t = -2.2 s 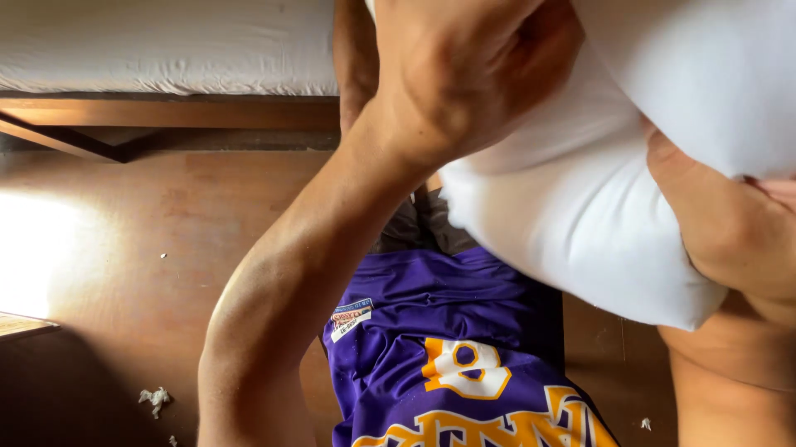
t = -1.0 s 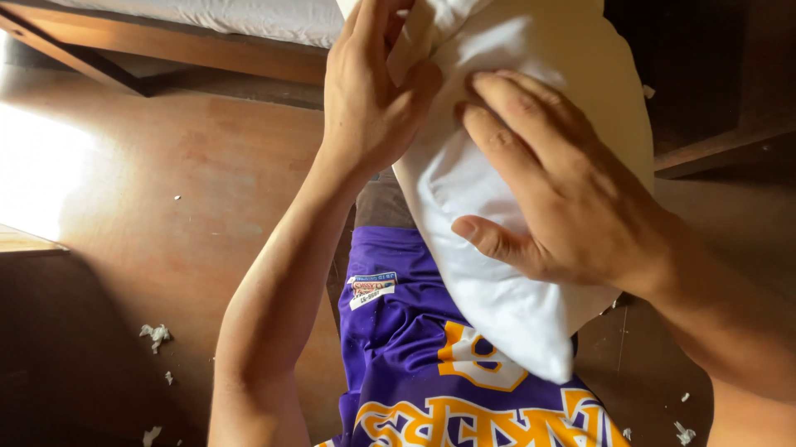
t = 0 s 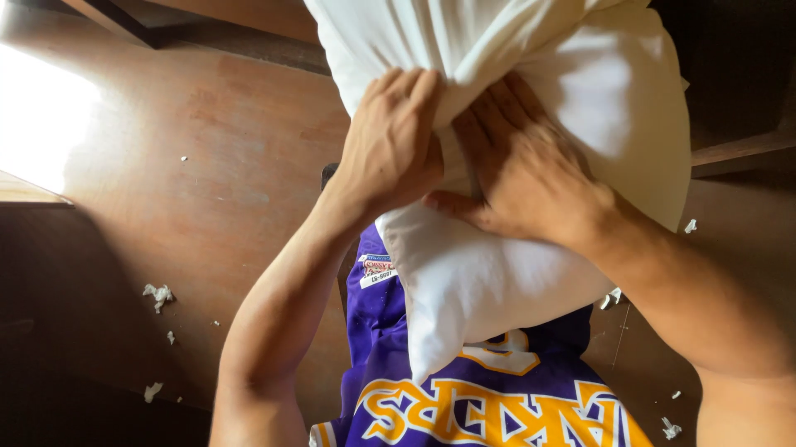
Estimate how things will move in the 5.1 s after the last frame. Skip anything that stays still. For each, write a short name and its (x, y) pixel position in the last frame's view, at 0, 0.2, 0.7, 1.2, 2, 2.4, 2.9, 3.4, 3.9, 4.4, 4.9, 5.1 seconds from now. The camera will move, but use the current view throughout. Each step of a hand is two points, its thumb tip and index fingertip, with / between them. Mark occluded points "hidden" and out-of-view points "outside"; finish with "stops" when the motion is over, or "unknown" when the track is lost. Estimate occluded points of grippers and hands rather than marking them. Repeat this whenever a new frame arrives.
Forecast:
white pillow: (541, 192) (546, 192) (547, 197) (544, 195) (545, 197) (534, 213) (539, 208) (541, 213) (529, 212) (532, 222) (542, 221) (533, 219)
cream pillowcase: (435, 35) (436, 37) (440, 35) (400, 10) (397, 0) (435, 14) (425, 6) outside (407, 2) (416, 5) outside outside
left hand: (426, 133)/(432, 101) (422, 143)/(433, 117) (470, 120)/(454, 112) (479, 77)/(477, 33) (513, 59)/(506, 19) (552, 106)/(537, 114) (560, 77)/(557, 72) (569, 101)/(565, 65) (595, 53)/(586, 21) (624, 89)/(603, 78) (622, 72)/(605, 47) (618, 57)/(600, 47)
right hand: (427, 201)/(458, 109) (431, 188)/(449, 117) (442, 222)/(461, 143) (448, 219)/(470, 126) (484, 196)/(523, 102) (514, 137)/(511, 121) (538, 166)/(576, 81) (580, 141)/(582, 87) (614, 137)/(620, 87) (579, 138)/(575, 106) (643, 161)/(640, 98) (638, 165)/(622, 94)

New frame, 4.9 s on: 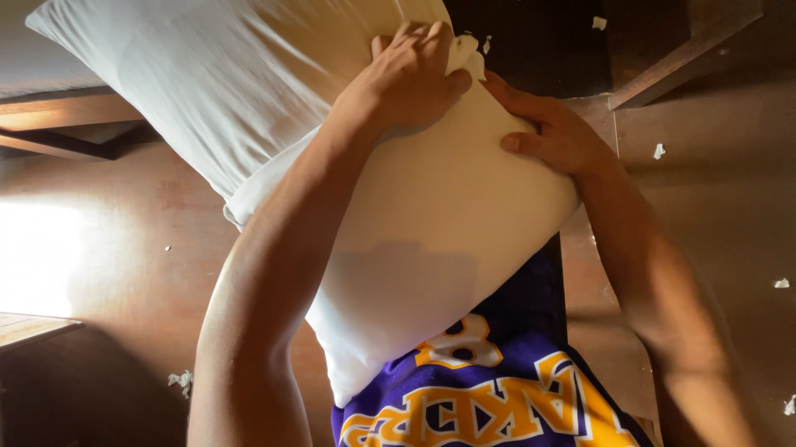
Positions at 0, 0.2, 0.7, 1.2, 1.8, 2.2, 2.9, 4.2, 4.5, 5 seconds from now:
white pillow: (442, 230) (434, 230) (429, 237) (423, 249) (402, 240) (409, 249) (407, 257) (358, 239) (375, 236) (360, 231)
cream pillowcase: (236, 81) (227, 81) (254, 86) (264, 94) (265, 99) (276, 116) (284, 133) (261, 146) (250, 157) (264, 139)
left hand: (457, 77)/(437, 57) (455, 60)/(441, 54) (476, 82)/(458, 80) (443, 91)/(420, 91) (363, 124)/(333, 133) (376, 155)/(365, 149) (355, 186)/(334, 194) (224, 242)/(229, 233) (245, 250)/(253, 256) (220, 252)/(227, 236)
right hand: (504, 150)/(486, 92) (493, 160)/(466, 96) (441, 147)/(446, 131) (418, 214)/(417, 140) (410, 245)/(394, 157) (368, 215)/(390, 182) (348, 249)/(384, 208) (313, 310)/(279, 262) (318, 283)/(355, 254) (293, 318)/(258, 290)

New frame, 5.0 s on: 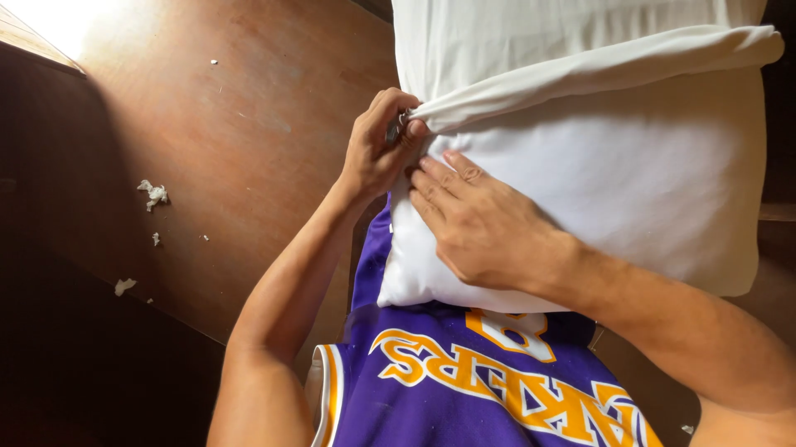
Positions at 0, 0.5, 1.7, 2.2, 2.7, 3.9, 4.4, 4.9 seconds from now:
white pillow: (585, 192) (590, 196) (621, 203) (627, 206) (612, 234) (610, 216) (591, 224) (598, 222)
cream pillowcase: (572, 40) (575, 46) (573, 31) (550, 23) (597, 31) outside outside outside
left hand: (423, 124)/(423, 111) (453, 153)/(453, 121) (569, 134)/(619, 82) (590, 127)/(606, 82) (631, 164)/(648, 140) (688, 98)/(733, 43) (753, 104)/(728, 109) (704, 130)/outside
right hand: (433, 230)/(415, 183) (448, 204)/(480, 197) (493, 219)/(556, 132) (517, 208)/(572, 123) (590, 169)/(604, 122) (715, 201)/(764, 135) (683, 210)/(744, 112) (709, 187)/(761, 129)

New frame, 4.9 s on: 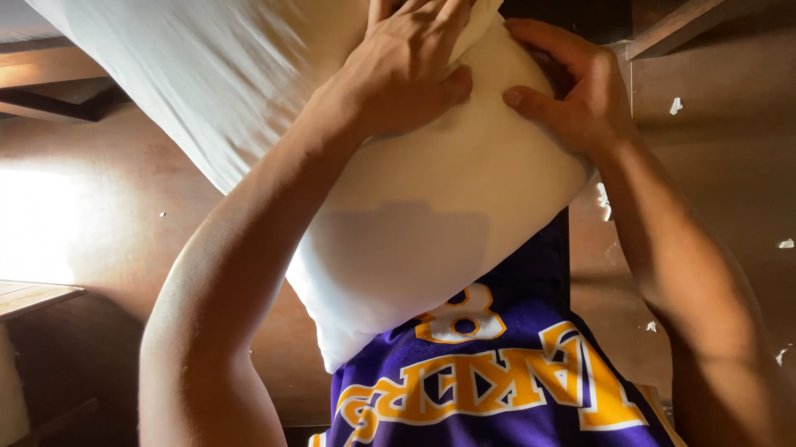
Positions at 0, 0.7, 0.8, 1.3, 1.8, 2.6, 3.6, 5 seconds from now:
white pillow: (435, 199) (548, 150) (591, 127) (513, 88) (413, 191) (441, 158) (438, 173) (465, 201)
cream pillowcase: (236, 68) (230, 8) outside outside (356, 38) (308, 69) (309, 58) (300, 58)
left hand: (459, 73)/outside (439, 44)/outside (428, 63)/(419, 15) (409, 88)/(363, 32) (305, 160)/(264, 102) (300, 189)/(275, 162) (345, 162)/(327, 119) (411, 176)/(451, 126)
right hand: (509, 111)/(513, 37) (619, 92)/outside (637, 74)/outside (469, 150)/(473, 161) (353, 278)/(344, 178) (315, 219)/(350, 187) (356, 245)/(347, 165) (417, 197)/(411, 117)

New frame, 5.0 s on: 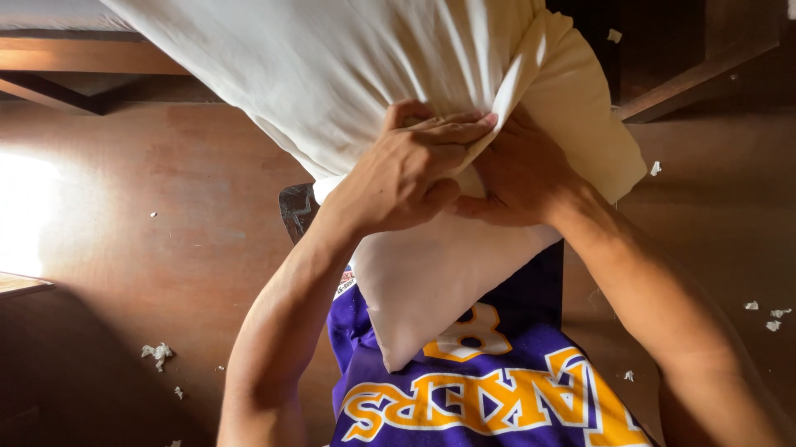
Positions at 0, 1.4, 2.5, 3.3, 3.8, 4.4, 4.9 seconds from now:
white pillow: (498, 211) (443, 223) (451, 242) (450, 233) (442, 257) (438, 239) (424, 233)
cream pillowcase: (361, 62) (346, 62) (363, 70) (351, 69) (391, 83) (382, 79) (385, 80)
left hand: (450, 183)/(494, 139) (453, 120)/(489, 46) (496, 145)/(540, 85) (579, 100)/(562, 92) (558, 160)/(529, 164) (478, 129)/(448, 122) (420, 140)/(404, 128)
right hand: (449, 204)/(449, 129) (491, 200)/(553, 120) (547, 192)/(562, 121) (515, 186)/(541, 109) (487, 210)/(489, 169) (446, 292)/(469, 165) (436, 300)/(456, 168)

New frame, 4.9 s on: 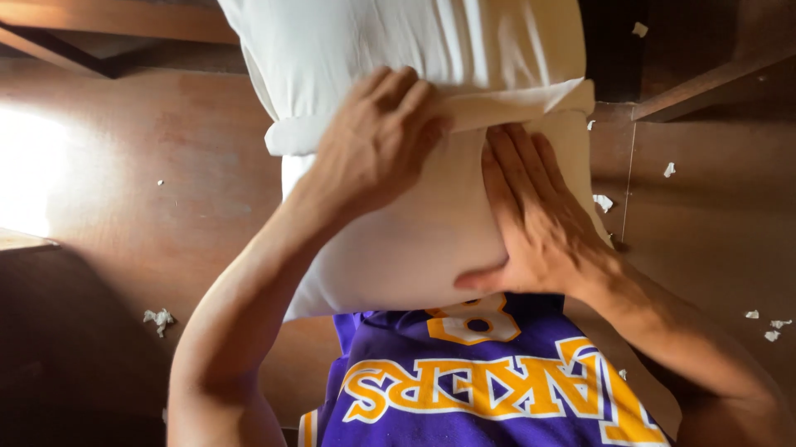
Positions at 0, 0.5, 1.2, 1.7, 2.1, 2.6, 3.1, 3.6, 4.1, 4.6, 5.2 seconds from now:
white pillow: (442, 217) (437, 231) (441, 222) (429, 211) (430, 212) (418, 212) (438, 200) (434, 207) (450, 210) (444, 219) (453, 210)
cream pillowcase: (417, 56) (412, 80) (418, 88) (402, 82) (398, 88) (392, 87) (396, 81) (399, 82) (405, 86) (421, 76) (410, 73)
left hand: (447, 121)/(431, 108) (452, 174)/(432, 164) (368, 166)/(356, 170) (300, 149)/(296, 144) (309, 164)/(306, 166) (292, 164)/(293, 152) (286, 170)/(289, 167) (326, 173)/(318, 145) (342, 200)/(339, 183) (389, 164)/(388, 138) (399, 168)/(416, 112)
right hand: (448, 287)/(480, 153) (448, 267)/(451, 171) (403, 263)/(377, 179) (395, 292)/(348, 212) (369, 296)/(349, 203) (357, 293)/(315, 200) (358, 279)/(339, 204) (361, 294)/(332, 211) (411, 226)/(413, 186) (429, 256)/(407, 203) (445, 242)/(438, 201)

